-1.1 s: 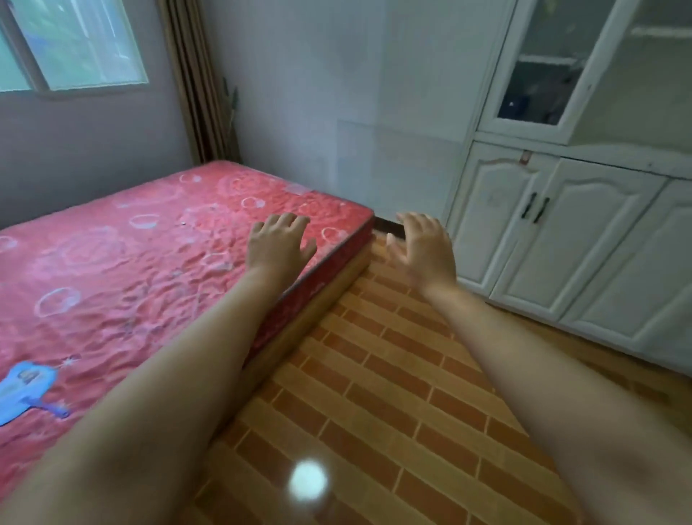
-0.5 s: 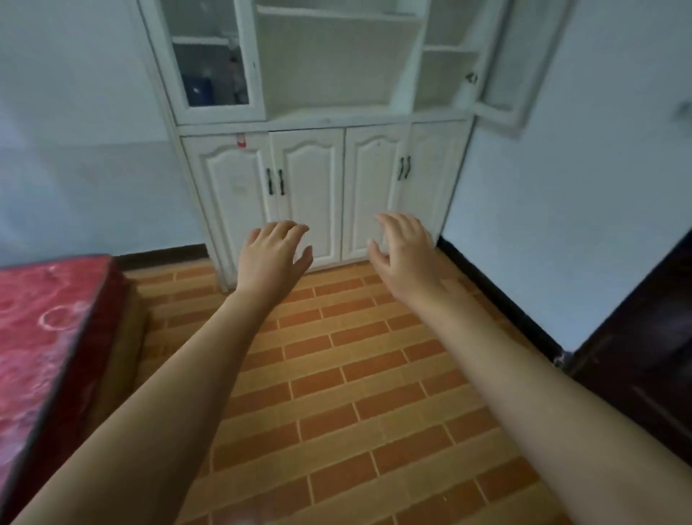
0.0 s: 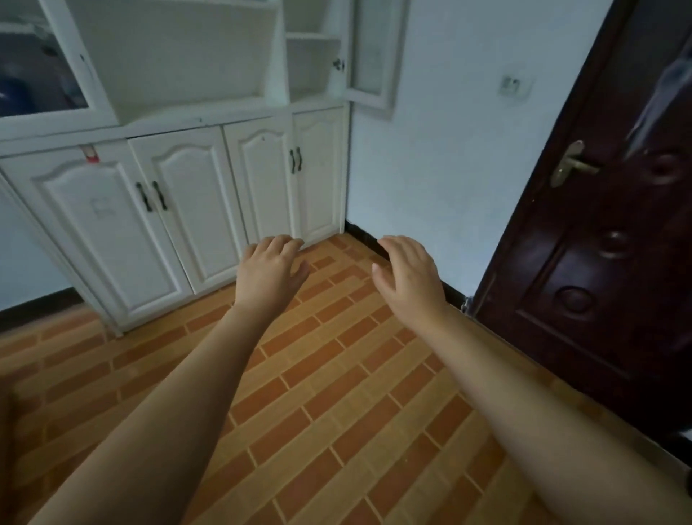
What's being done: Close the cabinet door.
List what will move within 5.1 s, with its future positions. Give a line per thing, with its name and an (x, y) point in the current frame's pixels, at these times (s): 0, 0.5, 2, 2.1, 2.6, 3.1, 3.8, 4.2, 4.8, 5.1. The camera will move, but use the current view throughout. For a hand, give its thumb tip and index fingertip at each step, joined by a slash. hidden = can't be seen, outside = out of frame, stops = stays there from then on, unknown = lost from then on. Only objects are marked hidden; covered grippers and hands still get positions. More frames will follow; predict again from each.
white-framed glass cabinet door with stickers: (372, 49) (372, 49) (372, 49) (372, 49) (372, 49) (372, 49) (372, 49) (376, 29) (374, 34) (369, 34)
left hand: (304, 262)/(296, 243) (303, 261)/(297, 242) (353, 133)/(348, 126) (354, 130)/(350, 122) (365, 110)/(360, 103) (369, 97)/(362, 89) (357, 81)/(352, 73) (351, 80)/(346, 72) (344, 85)/(339, 77) (338, 84)/(333, 76)
right hand: (375, 262)/(380, 242) (385, 262)/(391, 247) (395, 134)/(397, 128) (396, 130)/(398, 124) (404, 107)/(404, 102) (402, 95)/(401, 90) (387, 79)/(395, 71) (385, 75)/(395, 62) (384, 73)/(390, 62) (378, 70)/(381, 62)

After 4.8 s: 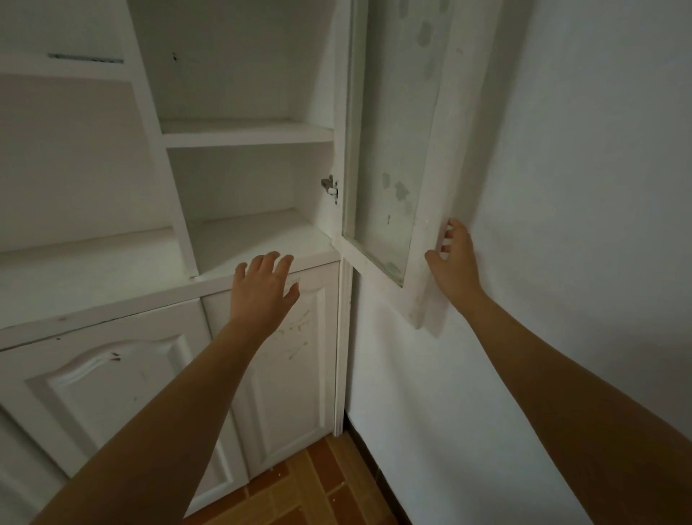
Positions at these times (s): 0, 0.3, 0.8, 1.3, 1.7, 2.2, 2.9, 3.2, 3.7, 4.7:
white-framed glass cabinet door with stickers: (402, 146) (385, 147) (358, 147) (327, 145) (295, 136) (288, 121) (281, 112) stops
left hand: (297, 282)/(287, 255) (278, 283)/(267, 254) (243, 280)/(230, 251) (207, 282)/(193, 253) (156, 237)/(149, 207) (159, 178)/(145, 127) (188, 170)/(176, 111) (180, 164)/(163, 104) (176, 160)/(158, 105) (174, 158)/(157, 105)
right hand: (428, 252)/(447, 220) (405, 248)/(417, 222) (365, 250)/(368, 221) (320, 255)/(311, 219) (250, 251)/(240, 211) (225, 245)/(230, 205) (228, 236)/(229, 191) (230, 231)/(233, 187) (227, 223)/(229, 180) (231, 223)/(229, 183)

